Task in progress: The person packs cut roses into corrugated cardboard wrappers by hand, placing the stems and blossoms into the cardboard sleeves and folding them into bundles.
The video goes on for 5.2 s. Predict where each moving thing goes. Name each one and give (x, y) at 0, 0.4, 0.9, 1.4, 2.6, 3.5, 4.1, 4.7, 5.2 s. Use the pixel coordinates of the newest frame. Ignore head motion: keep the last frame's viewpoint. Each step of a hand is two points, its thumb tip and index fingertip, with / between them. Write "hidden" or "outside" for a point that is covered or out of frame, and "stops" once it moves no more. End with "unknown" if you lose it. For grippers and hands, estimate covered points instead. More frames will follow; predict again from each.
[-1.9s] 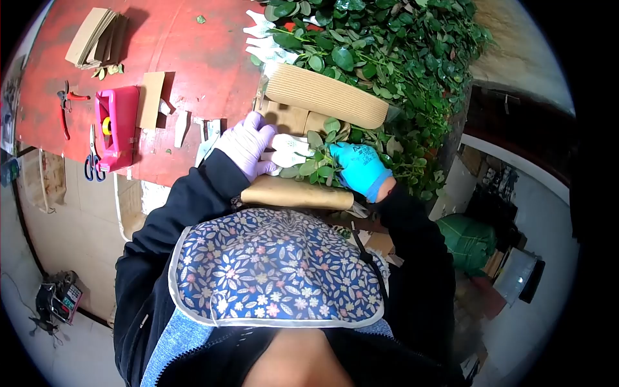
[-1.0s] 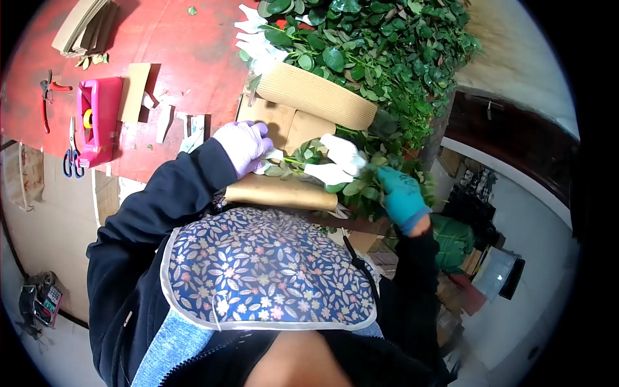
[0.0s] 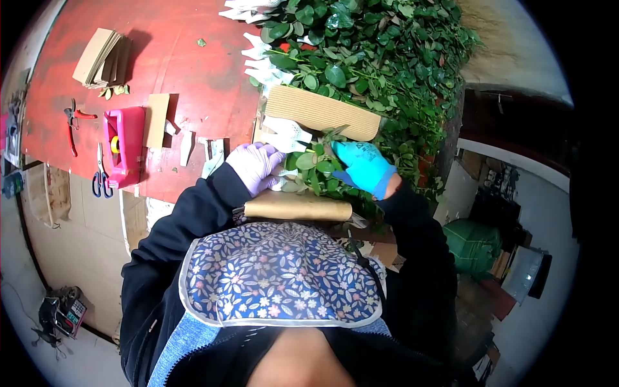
peach rose with reddish outer petals: (289, 129) (317, 136) (290, 129) (321, 155) (278, 127) (279, 136) (287, 143) (281, 141) hidden
open peach rose on leafy stem: (287, 144) hidden hidden hidden hidden hidden (282, 151) (284, 144) (300, 146)
white net bud sleeve: (285, 128) (314, 136) (286, 130) (316, 155) (277, 127) (253, 139) (252, 158) (252, 175) (251, 192)
left hand: (274, 179)/(285, 153) (273, 178)/(283, 153) (273, 179)/(286, 153) (272, 182)/(288, 153) (274, 180)/(294, 152) (234, 135)/(242, 137) (267, 141)/(273, 133) (256, 136)/(260, 134) (269, 160)/(277, 140)
right hand: (335, 173)/(332, 147) (381, 158)/(364, 146) (337, 158)/(331, 142) (385, 177)/(374, 148) (323, 141)/(319, 128) (325, 145)/(319, 131) (323, 154)/(314, 141) (319, 153)/(312, 140) (323, 155)/(317, 137)

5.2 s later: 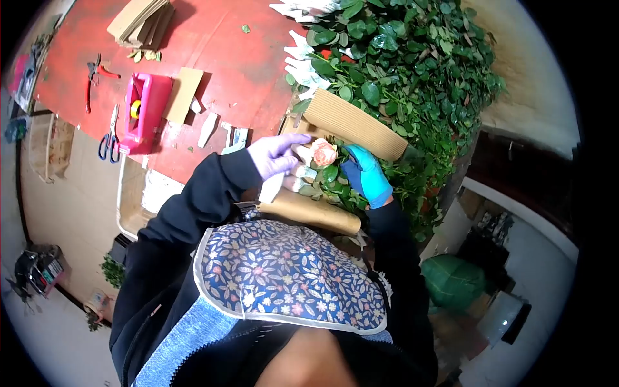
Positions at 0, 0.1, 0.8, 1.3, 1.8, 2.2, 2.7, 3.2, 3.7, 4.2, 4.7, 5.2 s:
open peach rose on leafy stem: (324, 153) (323, 154) (341, 158) (337, 162) (341, 161) (332, 161) (321, 161) (357, 166) (499, 329) hidden hidden hidden
white net bud sleeve: (271, 188) (283, 189) (302, 187) (299, 188) (301, 191) (293, 180) (268, 189) (291, 185) (289, 186) (272, 176) (271, 180) (258, 166)
white net bud sleeve: (297, 152) (297, 152) (297, 152) (297, 152) (297, 152) (297, 152) (297, 152) (297, 152) (297, 152) (297, 152) (302, 154) (276, 131)
left hand: (296, 160)/(307, 142) (310, 164)/(322, 141) (333, 172)/(324, 157) (328, 175)/(323, 161) (331, 175)/(325, 161) (317, 153)/(305, 149) (290, 166)/(291, 153) (315, 164)/(316, 147) (313, 162)/(316, 145) (291, 158)/(290, 149) (296, 157)/(295, 148) (269, 129)/(272, 134)
right hand: (344, 166)/(342, 147) (344, 166)/(342, 148) (344, 168)/(341, 150) (342, 166)/(338, 148) (342, 168)/(337, 150) (352, 174)/(350, 154) (344, 170)/(340, 156) (366, 167)/(358, 156) (499, 302)/(507, 292) (421, 226)/(421, 207) (326, 167)/(330, 166) (329, 168)/(331, 166)

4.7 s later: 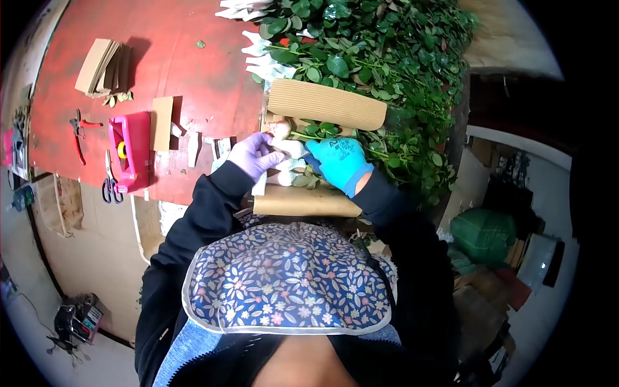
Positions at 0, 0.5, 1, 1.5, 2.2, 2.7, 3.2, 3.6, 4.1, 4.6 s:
peach rose on long leafy stem: (289, 164) (289, 164) (289, 164) (281, 166) (285, 163) (306, 169) (307, 155) (451, 126) (538, 290) (535, 270)
white net bud sleeve: (259, 184) (242, 174) hidden hidden hidden hidden hidden hidden hidden hidden
white net bud sleeve: (287, 148) (254, 133) hidden hidden hidden hidden hidden hidden hidden hidden
white net bud sleeve: (287, 164) (287, 164) (287, 164) (273, 166) hidden hidden hidden hidden hidden hidden
left hand: (278, 154)/(276, 145) (243, 134)/(249, 138) (274, 168)/(262, 156) (258, 166)/(253, 161) (206, 198)/(208, 185) (282, 180)/(293, 171) (285, 172)/(297, 156) (290, 168)/(297, 159) (288, 167)/(299, 159) (293, 170)/(301, 168)
right hand: (311, 157)/(315, 154) (315, 156)/(317, 154) (308, 158)/(311, 150) (313, 172)/(314, 169) (315, 171)/(314, 167) (321, 174)/(321, 165) (325, 167)/(325, 157) (421, 160)/(422, 143) (515, 285)/(517, 280) (507, 264)/(508, 251)

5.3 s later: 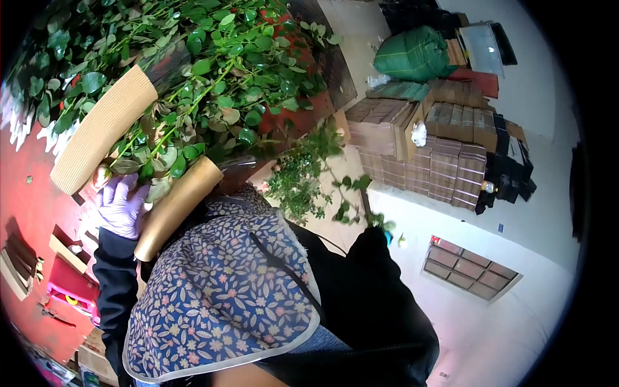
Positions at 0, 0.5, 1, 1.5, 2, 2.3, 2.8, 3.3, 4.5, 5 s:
peach rose on long leafy stem: (400, 240) (407, 207) hidden hidden hidden hidden hidden hidden hidden hidden
small peach rose on leafy stem: (153, 202) (153, 202) (153, 202) (153, 202) (153, 202) (153, 202) (153, 202) (153, 202) (153, 202) (145, 191)
white net bud sleeve: (153, 203) (153, 203) (153, 203) (153, 203) (153, 203) (153, 203) (153, 203) (153, 203) (153, 203) (145, 191)
left hand: (139, 201)/(146, 184) (143, 205)/(142, 183) (147, 201)/(144, 182) (148, 202)/(144, 182) (143, 205)/(139, 186) (139, 208)/(136, 189) (130, 214)/(126, 198) (134, 213)/(132, 195) (109, 223)/(104, 208) (126, 211)/(124, 208)
right hand: (399, 202)/(394, 199) (382, 195)/(383, 195) (344, 198)/(339, 195) (303, 151)/(300, 146) (298, 144)/(295, 140) (296, 145)/(294, 140) (313, 191)/(317, 187) (287, 151)/(290, 142) (159, 161)/(144, 151) (157, 189)/(155, 176)

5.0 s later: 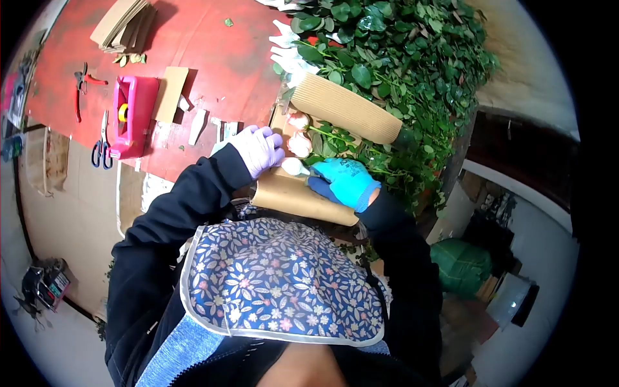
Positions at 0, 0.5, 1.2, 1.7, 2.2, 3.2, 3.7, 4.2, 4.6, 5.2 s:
pale pink rose on leafy stem: (300, 144) (300, 144) (300, 144) (304, 178) (292, 179) (298, 172) (307, 176) (296, 154) (282, 179) (279, 180)
small peach rose on leafy stem: (292, 166) (283, 174) (317, 168) (376, 188) (449, 262) hidden hidden hidden hidden hidden
white net bud sleeve: (290, 165) (225, 152) hidden hidden hidden hidden hidden hidden hidden hidden
left hand: (274, 159)/(274, 154) (204, 162)/(198, 160) (137, 227)/(139, 233) (298, 178)/(312, 166) (299, 179)/(305, 176) (302, 166)/(312, 153) (284, 169)/(310, 159) (293, 156)/(296, 151) (261, 161)/(269, 160) (271, 168)/(276, 166)
right hand: (314, 182)/(319, 174) (311, 179)/(303, 172) (329, 184)/(320, 172) (367, 204)/(361, 189) (421, 266)/(421, 260) (323, 186)/(319, 167) (325, 183)/(323, 164) (310, 165)/(309, 143) (305, 185)/(297, 170) (295, 186)/(291, 172)

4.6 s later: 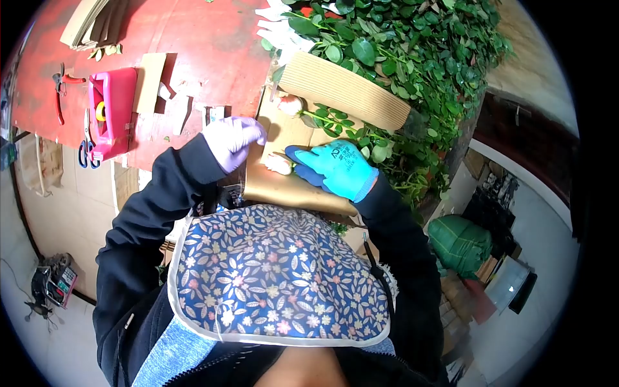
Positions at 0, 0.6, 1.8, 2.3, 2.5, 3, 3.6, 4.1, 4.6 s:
peach rose with reddish outer petals: (290, 104) (290, 104) (280, 146) hidden hidden hidden hidden hidden hidden
leafy rose with white net sleeve: hidden hidden hidden hidden hidden hidden (342, 5) outside outside
left hand: (253, 147)/(262, 145) (264, 154)/(271, 152) (270, 167)/(272, 159) (293, 169)/(296, 156) (300, 170)/(301, 159) (293, 167)/(299, 157) (284, 181)/(288, 175) (285, 184)/(290, 175) (288, 184)/(289, 174)
right hand: (302, 170)/(294, 153) (292, 171)/(287, 156) (305, 152)/(307, 146) (356, 152)/(360, 144) (358, 154)/(361, 149) (350, 173)/(351, 170) (416, 59)/(415, 28) (399, 17)/(399, 6) (425, 22)/(424, 12)

